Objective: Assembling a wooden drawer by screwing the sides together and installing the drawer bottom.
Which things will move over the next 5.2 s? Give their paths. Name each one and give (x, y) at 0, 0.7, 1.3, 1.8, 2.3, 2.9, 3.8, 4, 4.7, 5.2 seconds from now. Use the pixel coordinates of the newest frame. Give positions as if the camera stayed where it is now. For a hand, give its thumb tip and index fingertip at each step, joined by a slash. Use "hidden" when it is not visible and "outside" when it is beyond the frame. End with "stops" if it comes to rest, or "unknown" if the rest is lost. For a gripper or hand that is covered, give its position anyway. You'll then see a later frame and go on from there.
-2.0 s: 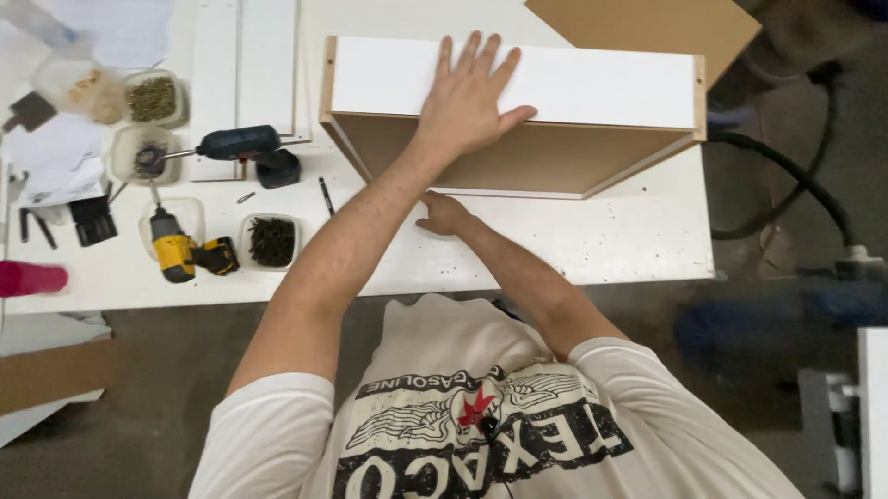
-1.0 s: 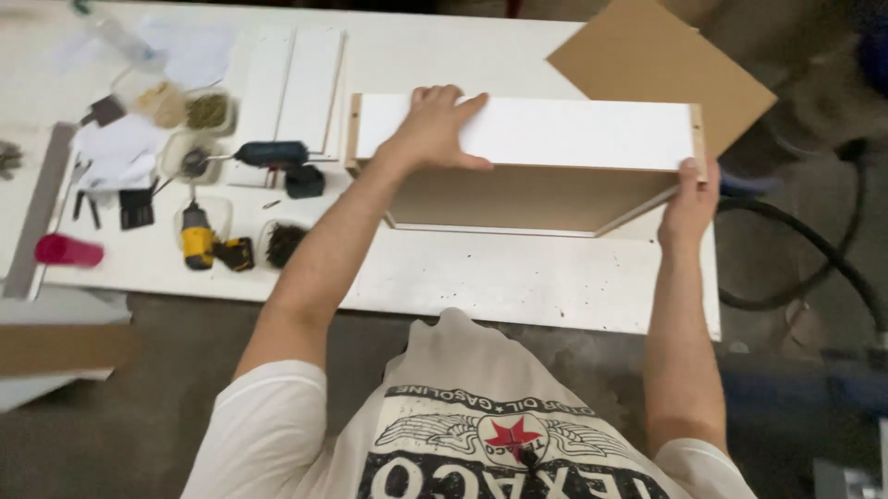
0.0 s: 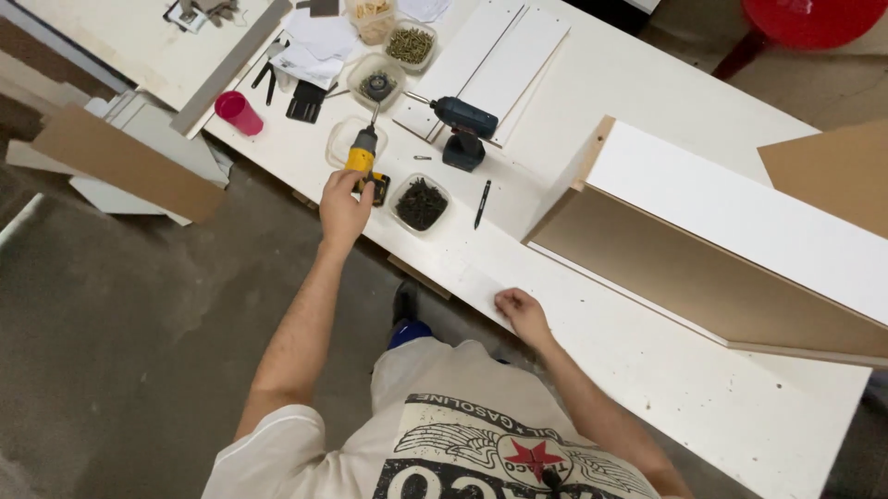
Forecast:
dark blue cordless driver: (465, 121) (474, 144) (464, 148) (466, 148) (462, 145) (456, 133) (471, 147) (473, 146) (479, 134) (479, 134)
small dark tape measure: (376, 85) (376, 85) (405, 101) (428, 114) (426, 108) (420, 118) stops
left hand: (370, 183)/(364, 173) (364, 90)/(368, 88) (395, 81)/(396, 68) (425, 120)/(436, 104) (426, 115)/(434, 97) (439, 114)/(444, 114) (462, 131)/(459, 138) (463, 123)/(466, 125) (451, 79)/(458, 78) (435, 108)/(432, 107)
right hand: (497, 297)/(496, 295) (455, 156)/(475, 153) (450, 157)/(460, 164) (451, 157)/(459, 163) (450, 155)/(461, 156) (450, 147)/(459, 153) (463, 163)/(474, 166) (463, 163)/(477, 165) (443, 173)/(447, 180) (445, 146)/(446, 147)

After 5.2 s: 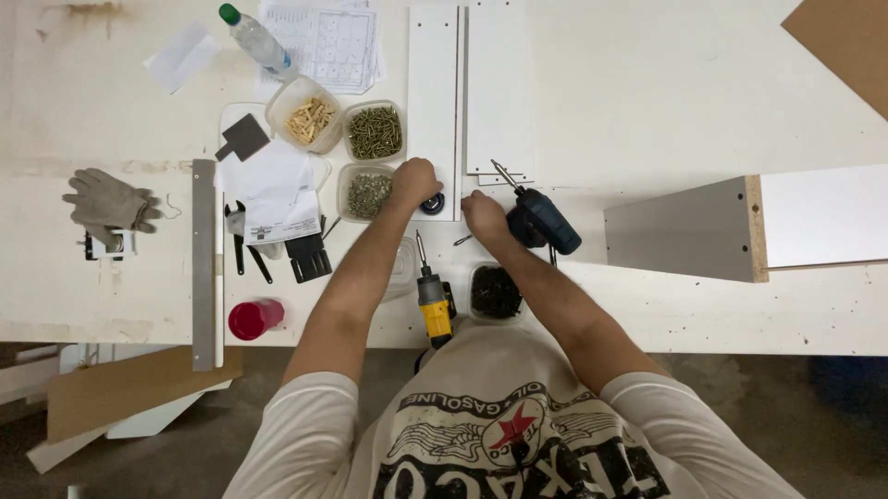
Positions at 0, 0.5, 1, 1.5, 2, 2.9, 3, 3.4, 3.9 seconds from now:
dark blue cordless driver: (545, 222) (545, 222) (545, 222) (545, 222) (538, 206) (754, 374) (797, 395) (863, 403) outside
small metal screw: hidden hidden hidden hidden hidden (745, 304) (796, 326) outside outside
left hand: (437, 181)/(430, 179) (439, 184)/(426, 177) (439, 165)/(442, 170) (480, 207)/(479, 209) (449, 178)/(450, 184) (753, 291)/(742, 302) (810, 314)/(793, 320) outside outside
right hand: (464, 206)/(462, 204) (482, 233)/(480, 237) (478, 237)/(475, 234) (488, 221)/(495, 208) (509, 219)/(535, 200) (713, 355)/(713, 330) (753, 367)/(756, 341) (808, 393)/(827, 375) (867, 367)/(872, 368)

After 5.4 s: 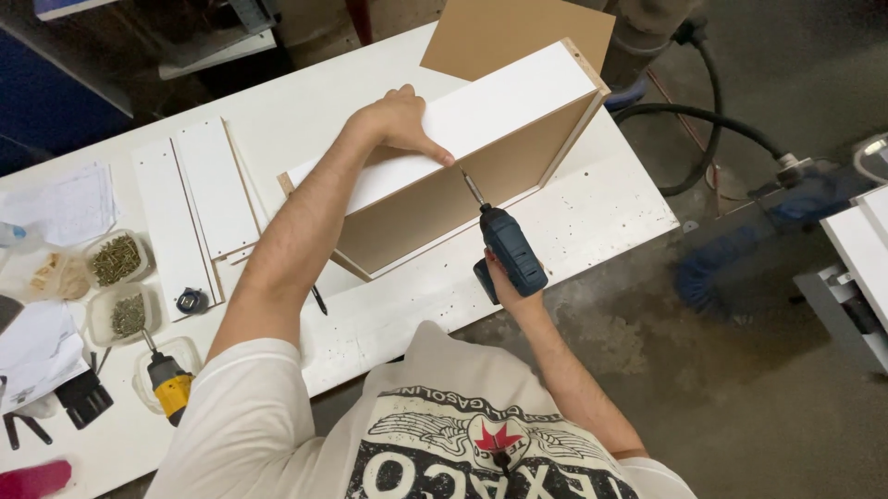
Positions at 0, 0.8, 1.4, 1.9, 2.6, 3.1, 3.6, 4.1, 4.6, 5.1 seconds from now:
dark blue cordless driver: (511, 252) (508, 247) (505, 244) (504, 237) (526, 295) (513, 306) (508, 310) (493, 296) (456, 278) (458, 276)
small metal screw: hidden hidden hidden hidden hidden (421, 243) (417, 249) (427, 214) (400, 200) (403, 195)
left hand: (453, 166)/(417, 123) (454, 168)/(417, 122) (452, 166)/(415, 117) (450, 163)/(411, 119) (424, 241)/(429, 231) (407, 245)/(420, 234) (411, 244)/(414, 244) (389, 189)/(385, 195) (390, 199)/(359, 140) (387, 194)/(355, 142)
right hand: (488, 254)/(493, 257) (486, 251)/(489, 253) (485, 246)/(493, 233) (489, 243)/(494, 233) (498, 296)/(504, 289) (485, 313)/(490, 297) (481, 318)/(486, 294) (465, 300)/(477, 278) (440, 284)/(445, 272) (439, 284)/(447, 270)

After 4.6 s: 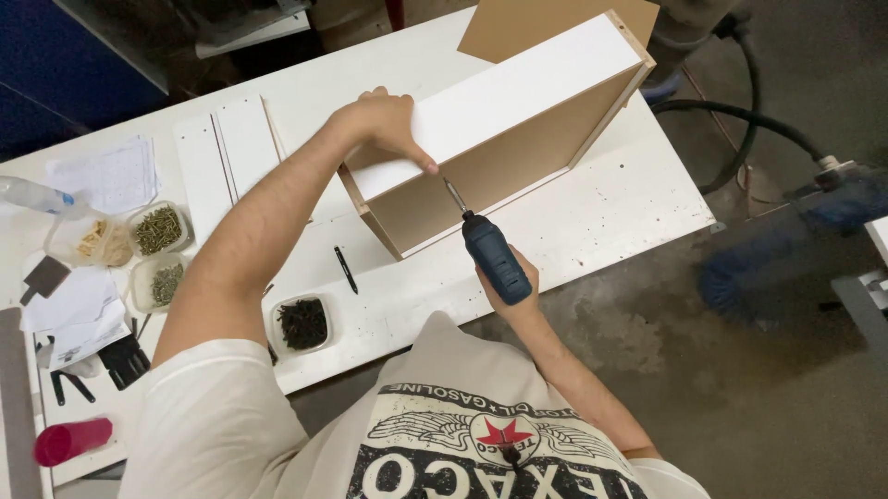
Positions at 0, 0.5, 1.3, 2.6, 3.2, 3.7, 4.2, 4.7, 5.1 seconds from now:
dark blue cordless driver: (495, 259) (495, 258) (495, 258) (498, 265) (500, 268) (496, 260) (491, 261) (492, 253) (515, 273)
left hand: (438, 175)/(407, 117) (434, 171)/(402, 120) (437, 167)/(403, 119) (442, 182)/(446, 181) (447, 184)/(451, 183) (444, 179)/(451, 177) (433, 182)/(425, 194) (456, 102)/(419, 121) (447, 173)/(437, 158)
right hand: (479, 264)/(485, 253) (476, 265)/(484, 252) (478, 262)/(481, 256) (478, 267)/(483, 253) (476, 266)/(486, 259) (475, 265)/(480, 254) (472, 262)/(479, 252) (469, 259)/(477, 250) (484, 274)/(491, 270)

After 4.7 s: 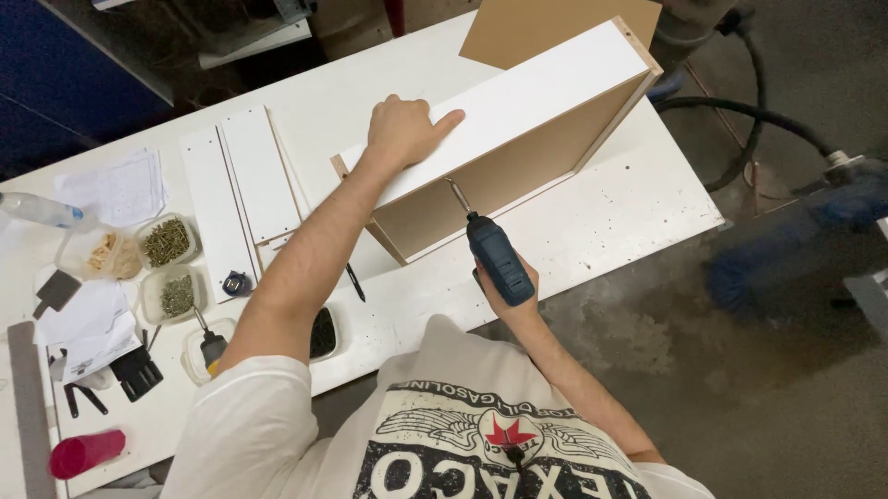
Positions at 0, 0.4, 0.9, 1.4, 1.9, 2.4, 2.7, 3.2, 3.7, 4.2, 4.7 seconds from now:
dark blue cordless driver: (499, 259) (522, 278) (543, 293) (551, 307) (544, 314) (538, 312) (528, 306) (500, 268) (496, 265) stops
small metal screw: (450, 180) (459, 195) (461, 208) (462, 222) (464, 237) (466, 230) (472, 220) (452, 189) stops
left hand: (461, 110)/(424, 128) (454, 181)/(443, 166) (451, 267)/(447, 270) (437, 276)/(433, 270) (453, 227)/(450, 219) (461, 221)/(460, 209) (466, 212)/(467, 207) (449, 188)/(450, 186) (446, 187)/(448, 185) (443, 205)/(444, 207) (452, 103)/(421, 133)
right hand: (476, 265)/(484, 256) (491, 280)/(498, 275) (509, 294)/(517, 291) (522, 306)/(530, 302) (517, 306)/(525, 296) (511, 304)/(522, 291) (509, 302)/(518, 288) (480, 272)/(488, 266) (478, 268)/(485, 260) stops

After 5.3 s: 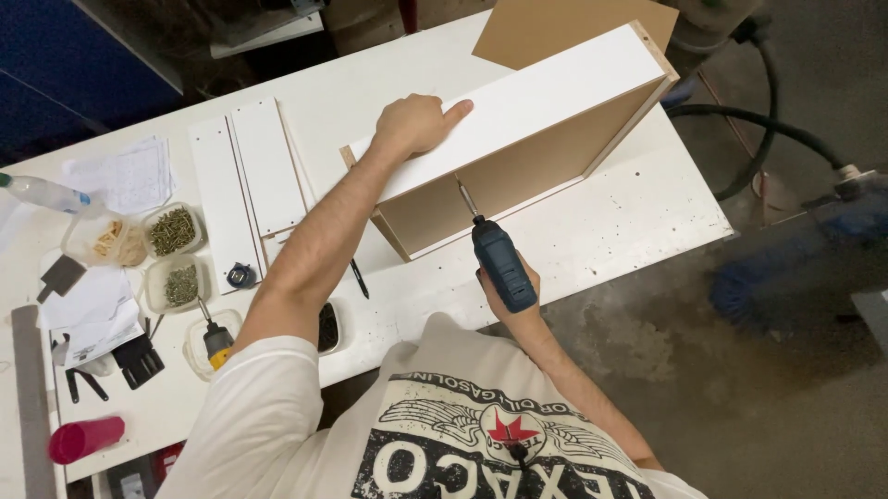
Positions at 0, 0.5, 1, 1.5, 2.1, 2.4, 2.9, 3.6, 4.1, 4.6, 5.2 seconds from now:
dark blue cordless driver: (504, 265) (500, 261) (527, 296) (554, 312) (631, 268) (664, 246) (658, 238) (616, 212) (619, 209) (620, 211) (619, 219)
small metal screw: hidden hidden hidden hidden (564, 183) (596, 173) (599, 158) (572, 127) (577, 125) (577, 128) (569, 137)
left hand: (466, 102)/(433, 136) (465, 103)/(432, 137) (460, 166)/(453, 157) (446, 273)/(442, 266) (555, 184)/(562, 184) (586, 170)/(590, 172) (597, 151)/(595, 155) (573, 131)/(573, 127) (580, 136)/(578, 135) (605, 47)/(553, 58) (608, 56)/(553, 74)
right hand: (481, 268)/(487, 259) (477, 263)/(486, 254) (502, 293)/(512, 286) (531, 313)/(536, 306) (607, 263)/(612, 255) (642, 242)/(645, 233) (635, 231)/(640, 223) (593, 213)/(601, 206) (592, 211)/(601, 204) (592, 213)/(601, 206) (595, 224)/(597, 221)

